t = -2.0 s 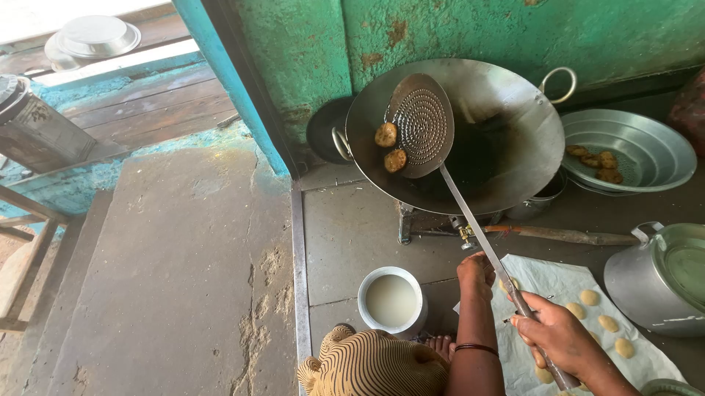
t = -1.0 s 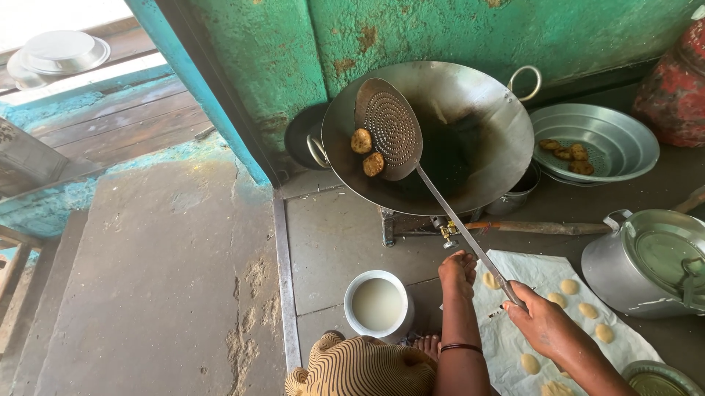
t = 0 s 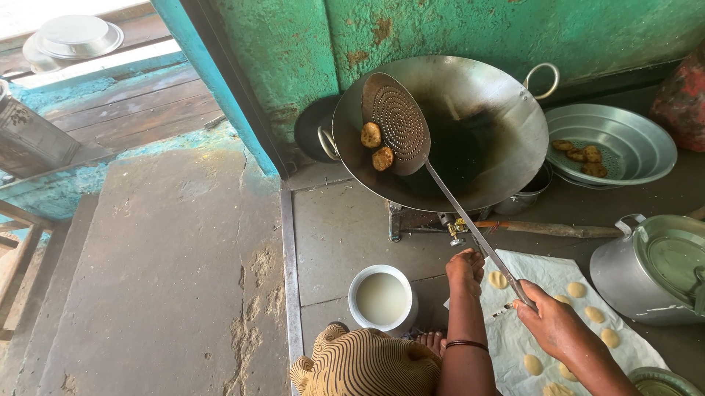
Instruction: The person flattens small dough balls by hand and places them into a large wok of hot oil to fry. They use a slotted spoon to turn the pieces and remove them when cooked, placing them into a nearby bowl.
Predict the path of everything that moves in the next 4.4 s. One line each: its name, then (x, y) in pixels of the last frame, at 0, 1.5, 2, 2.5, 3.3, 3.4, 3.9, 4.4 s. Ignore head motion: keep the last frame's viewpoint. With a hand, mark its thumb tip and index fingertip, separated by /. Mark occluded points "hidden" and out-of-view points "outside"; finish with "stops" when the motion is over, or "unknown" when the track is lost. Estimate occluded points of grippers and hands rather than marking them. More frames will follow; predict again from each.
long metal slotted spoon: (428, 165) (561, 116) (678, 136) (695, 150) (628, 164) (625, 164) (626, 164) (639, 203)
golden-brown fried piece: (370, 135) (484, 21) (610, 88) (568, 131) hidden hidden hidden hidden
golden-brown fried piece: (382, 158) (479, 48) (603, 112) (560, 142) hidden hidden hidden hidden
left hand: (466, 252)/(471, 249) (464, 249)/(469, 247) (482, 252)/(487, 251) (484, 251)/(489, 249) (471, 255)/(476, 254) (470, 255)/(476, 253) (470, 256)/(475, 254) (480, 260)/(482, 259)
right hand: (516, 304)/(519, 289) (621, 279)/(598, 261) (666, 276)/(666, 267) (671, 271)/(673, 268) (656, 263)/(661, 240) (653, 263)/(661, 240) (679, 263)/(696, 243) (620, 288)/(620, 283)

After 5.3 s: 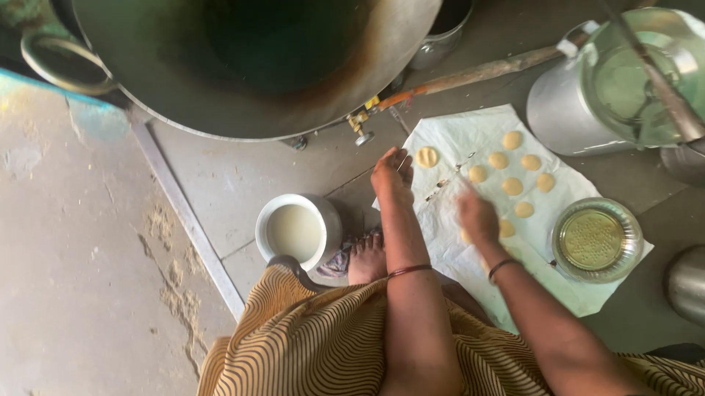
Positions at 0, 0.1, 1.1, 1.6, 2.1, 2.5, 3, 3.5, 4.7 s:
small round dough piece: (477, 174) (476, 174) (463, 194) (467, 196) (462, 189) (459, 195) (467, 189) (469, 192) (467, 198)
left hand: (390, 154)/(396, 149) (390, 155)/(396, 149) (399, 150)/(405, 144) (403, 148)/(409, 143) (397, 148)/(403, 142) (398, 149)/(404, 143) (407, 144)/(413, 138) (405, 143)/(412, 137) (383, 151)/(389, 146)
right hand: (461, 198)/(466, 185) (477, 183)/(483, 168) (446, 221)/(472, 181) (446, 229)/(465, 190) (445, 219)/(462, 178) (444, 220)/(466, 178) (458, 230)/(476, 189) (450, 228)/(461, 191) (502, 163)/(516, 151)

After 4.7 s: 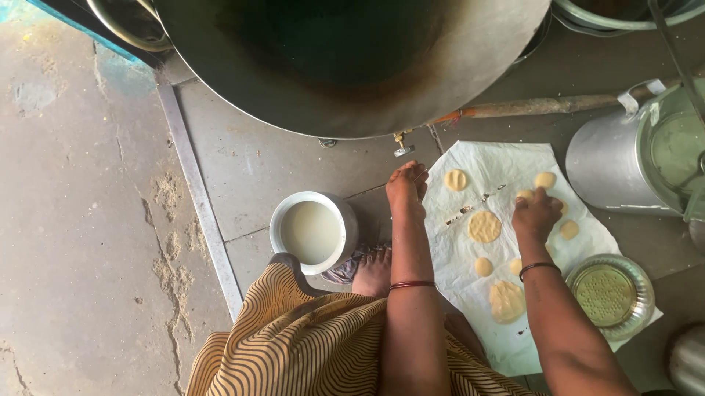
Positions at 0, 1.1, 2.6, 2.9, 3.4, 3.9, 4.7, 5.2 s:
small round dough piece: (524, 197) (494, 168) (491, 167) (492, 167) (496, 170) (497, 172) (500, 180) (518, 46)
right hand: (521, 200)/(539, 190) (477, 177)/(513, 151) (473, 185)/(508, 147) (478, 191)/(514, 154) (473, 204)/(499, 168) (509, 164)/(506, 153) (502, 175)/(500, 171) outside/(539, 10)

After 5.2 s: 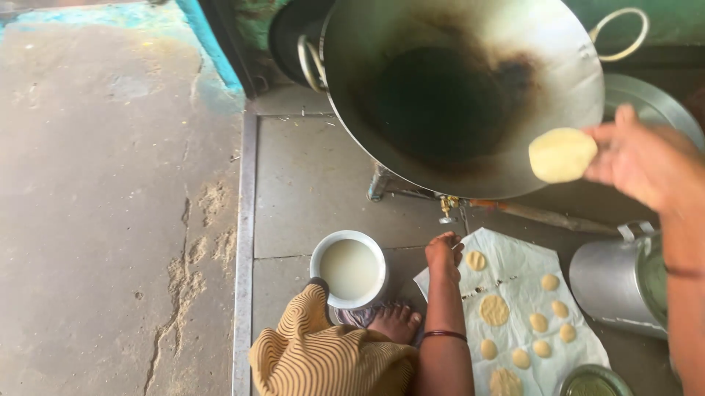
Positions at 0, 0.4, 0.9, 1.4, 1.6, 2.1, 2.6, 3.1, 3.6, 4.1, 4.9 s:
long metal slotted spoon: (649, 165) (649, 165) (649, 165) (649, 165) (649, 165) (649, 165) (649, 165) (649, 165) (649, 165) (652, 177) outside
small round dough piece: (493, 310) (493, 310) (493, 310) (491, 300) (489, 300) (506, 304) (531, 126) (453, 114) stops
small round dough piece: (562, 155) (458, 125) (461, 86) stops
left hand: (446, 235)/(452, 233) (447, 229)/(451, 228) (442, 230)/(447, 228) (447, 228)/(452, 225) (447, 230)/(452, 227) (448, 229)/(453, 226) (448, 226)/(452, 225) (446, 224)/(449, 223) (430, 225)/(434, 223) (426, 226)/(431, 223) (420, 220)/(424, 217)
right hand: (625, 111)/(583, 136) (471, 82)/(474, 96) (590, 253)/(589, 251) (498, 295)/(501, 291) (493, 300)/(499, 295) (511, 289)/(505, 293) (569, 80)/(550, 105) (485, 121)/(478, 123) outside (676, 289)/outside (544, 287)/(532, 286)

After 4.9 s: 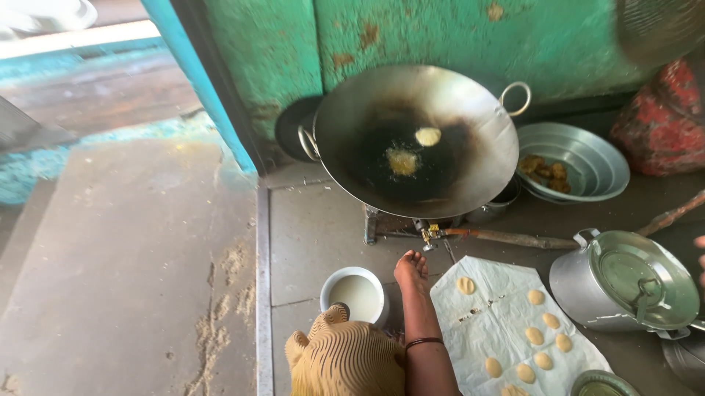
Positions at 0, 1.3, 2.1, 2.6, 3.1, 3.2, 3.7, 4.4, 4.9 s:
long metal slotted spoon: (672, 61) (511, 149) (525, 167) (503, 164) (457, 175) (457, 173) (475, 146) (505, 145) (514, 146)
small round dough piece: (427, 136) (427, 136) (427, 136) (427, 136) (402, 170) (401, 168) (412, 139) stops
left hand: (409, 253)/(412, 250) (398, 248)/(402, 245) (397, 246)/(401, 244) (395, 252)/(397, 248) (391, 252)/(394, 248) (390, 252)/(392, 249) (378, 260)/(380, 260) (370, 253)/(374, 253) (366, 254)/(369, 254)
right hand: (508, 283)/(501, 286) (560, 292)/(559, 284) (589, 314)/(587, 302) (594, 333)/(585, 312) (534, 326)/(529, 312) (540, 324)/(534, 310) (528, 295)/(524, 281) (543, 293)/(539, 288) (554, 287)/(549, 278)

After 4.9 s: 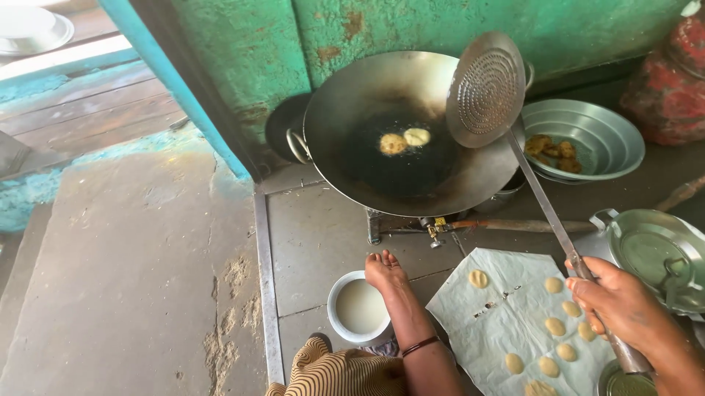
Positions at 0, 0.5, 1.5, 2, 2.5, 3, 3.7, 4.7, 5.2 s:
long metal slotted spoon: (511, 136) (495, 161) (517, 131) (476, 145) (507, 130) (506, 156) (453, 156) (494, 134) (503, 150)
left hand: (371, 255)/(375, 255) (371, 257)/(375, 255) (365, 272)/(367, 272) (362, 272)/(366, 271) (361, 270)/(365, 268) (365, 268)/(371, 267) (363, 267)/(368, 264) stops
right hand: (571, 280)/(565, 270) (564, 279)/(553, 278) (600, 275)/(581, 264) (554, 280)/(549, 272) (598, 292)/(588, 274) (594, 303)/(586, 286) (554, 305)/(547, 295) (557, 279)/(552, 268) (578, 278)/(568, 271)

